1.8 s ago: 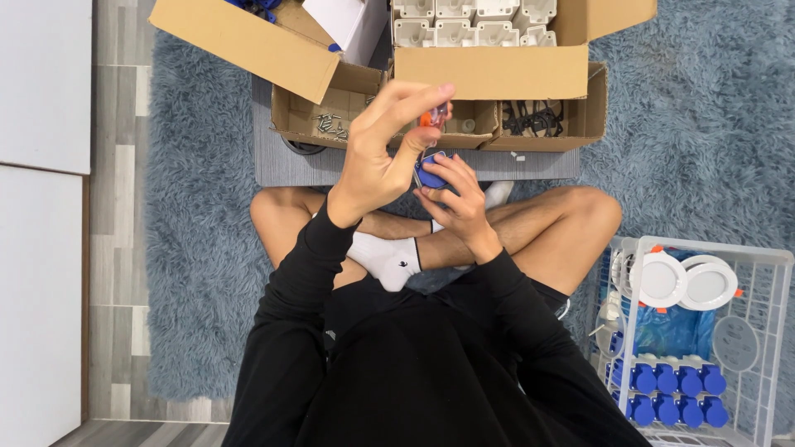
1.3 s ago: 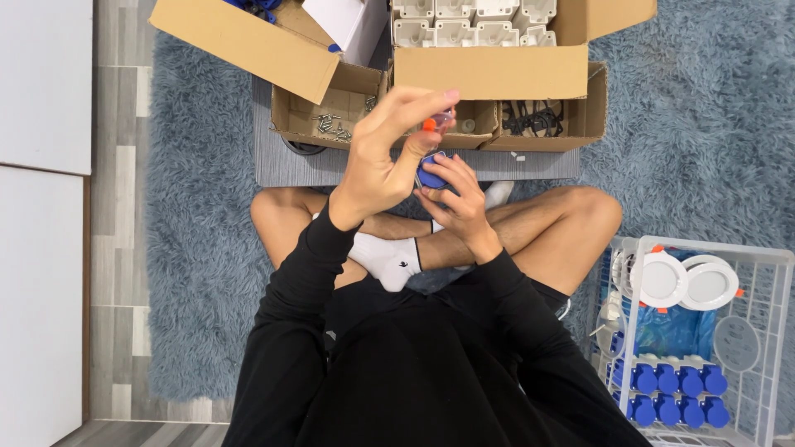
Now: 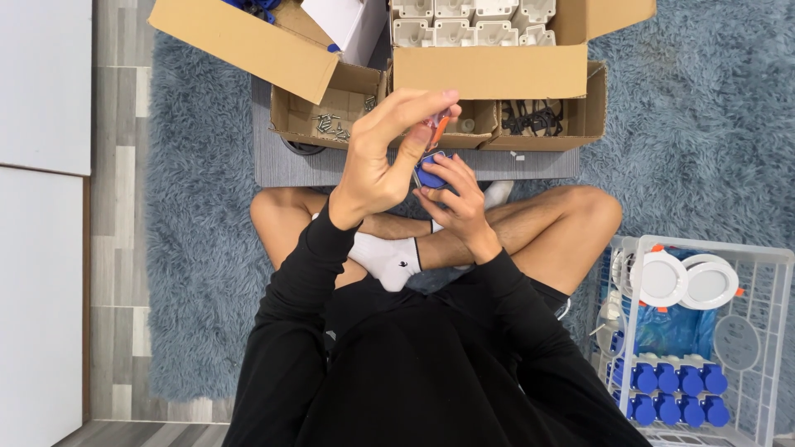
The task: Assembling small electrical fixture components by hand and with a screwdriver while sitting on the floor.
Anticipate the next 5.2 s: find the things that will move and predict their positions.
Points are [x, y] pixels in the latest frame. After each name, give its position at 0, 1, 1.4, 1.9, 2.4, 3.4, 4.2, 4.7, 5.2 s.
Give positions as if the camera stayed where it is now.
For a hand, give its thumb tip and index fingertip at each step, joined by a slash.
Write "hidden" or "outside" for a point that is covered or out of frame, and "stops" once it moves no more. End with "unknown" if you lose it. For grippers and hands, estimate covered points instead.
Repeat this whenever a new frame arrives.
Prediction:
left hand: [431, 126]/[452, 100] [436, 128]/[452, 97] [452, 136]/[457, 97] [448, 136]/[456, 99] [455, 138]/[455, 102] [454, 144]/[453, 99] [438, 130]/[451, 97] stops

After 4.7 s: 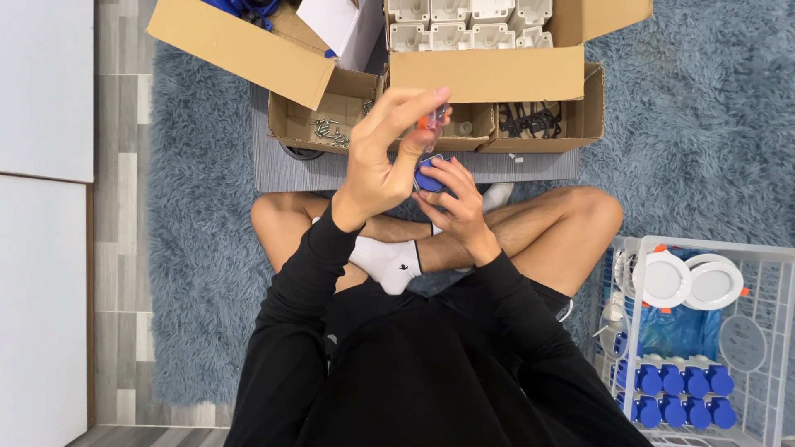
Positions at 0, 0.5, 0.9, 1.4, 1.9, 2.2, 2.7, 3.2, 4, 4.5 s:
orange-handled screwdriver: [431, 123] [432, 125] [430, 128] [429, 124] [431, 131] [433, 134] [434, 139] [438, 134] [435, 138] [433, 141]
left hand: [431, 131]/[449, 92] [435, 135]/[449, 94] [437, 136]/[447, 97] [433, 133]/[447, 94] [441, 138]/[453, 101] [450, 141]/[458, 103] [458, 149]/[457, 103] [450, 143]/[454, 101] [447, 143]/[458, 107] [457, 152]/[455, 105]

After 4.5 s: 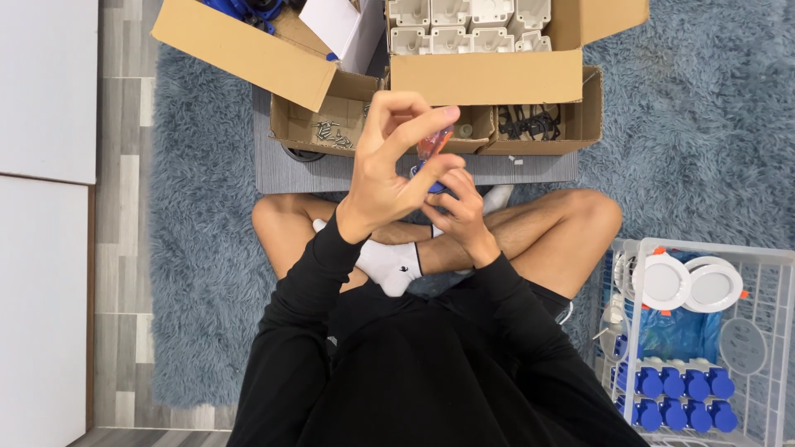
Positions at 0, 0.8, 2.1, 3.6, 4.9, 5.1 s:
orange-handled screwdriver: [434, 142] [436, 135] [431, 139] [402, 158] [417, 256] [423, 265]
white socket box with blue cap: [435, 184] [431, 177] [433, 183] [433, 176] [446, 211] [439, 230]
left hand: [458, 153]/[455, 106] [435, 138]/[461, 109] [455, 145]/[454, 106] [414, 170]/[393, 106] [405, 276]/[433, 260] [403, 239]/[420, 221]
right hand: [419, 192]/[426, 197] [415, 194]/[420, 195] [415, 192]/[421, 193] [416, 193]/[423, 194] [433, 228]/[459, 188] [429, 245]/[448, 206]

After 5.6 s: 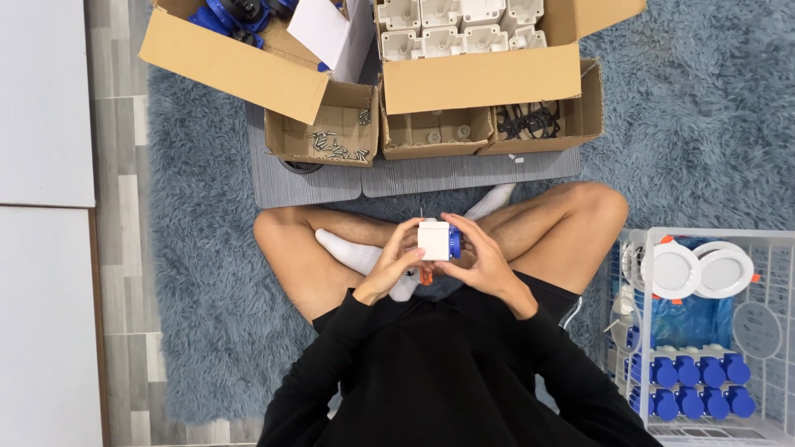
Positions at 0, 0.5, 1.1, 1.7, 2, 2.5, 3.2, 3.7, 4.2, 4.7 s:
left hand: [421, 249]/[422, 216] [423, 247]/[424, 213] [423, 249]/[429, 227] [434, 255]/[431, 222] [440, 265]/[433, 227] [430, 249]/[435, 231] [443, 271]/[435, 227] [434, 262]/[426, 223] [423, 248]/[433, 229] [440, 276]/[432, 228]
right hand: [437, 264]/[446, 216] [441, 261]/[447, 221] [436, 266]/[439, 226] [440, 266]/[446, 224] [447, 252]/[445, 224] [437, 267]/[438, 232] [445, 257]/[444, 225] [441, 267]/[443, 224] [439, 270]/[439, 236] [451, 251]/[448, 225]

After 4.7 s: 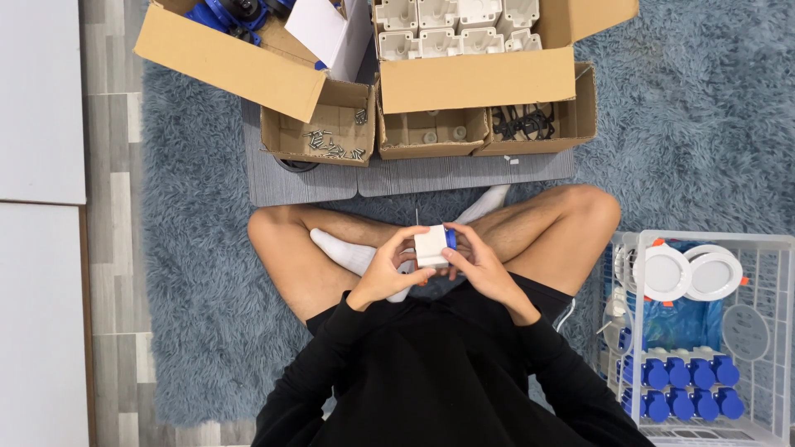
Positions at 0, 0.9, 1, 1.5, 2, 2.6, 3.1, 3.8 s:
white socket box with blue cap: [434, 246] [442, 247] [442, 246] [439, 251] [441, 252] [452, 256] [475, 270] [714, 310]
left hand: [435, 275]/[427, 227] [440, 271]/[434, 235] [440, 272]/[435, 238] [433, 267]/[426, 227] [438, 277]/[433, 231] [447, 278]/[445, 236] [455, 275]/[460, 248] [469, 277]/[475, 255]
right hand: [445, 251]/[443, 225] [463, 239]/[447, 220] [456, 245]/[448, 222] [443, 273]/[444, 227] [451, 257]/[444, 232] [461, 262]/[455, 223] [480, 288]/[483, 260] [680, 324]/[725, 308]

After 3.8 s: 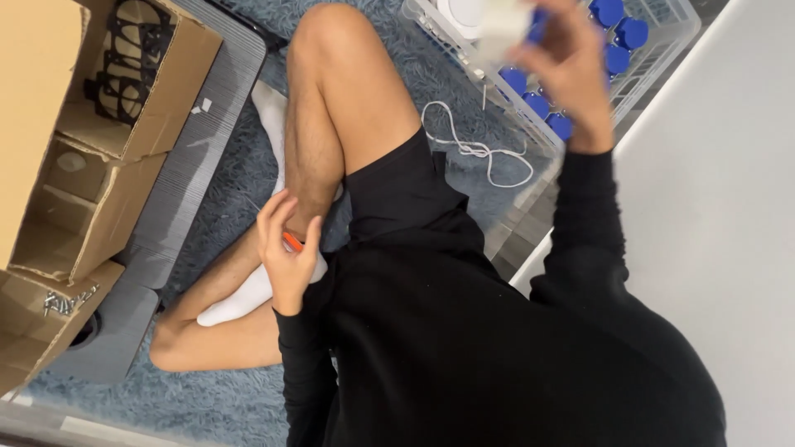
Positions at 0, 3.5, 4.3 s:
white socket box with blue cap: [512, 27] [487, 127] [487, 127]
left hand: [318, 220]/[297, 202] outside outside
right hand: [508, 60]/[525, 2] outside [281, 43]/[282, 28]

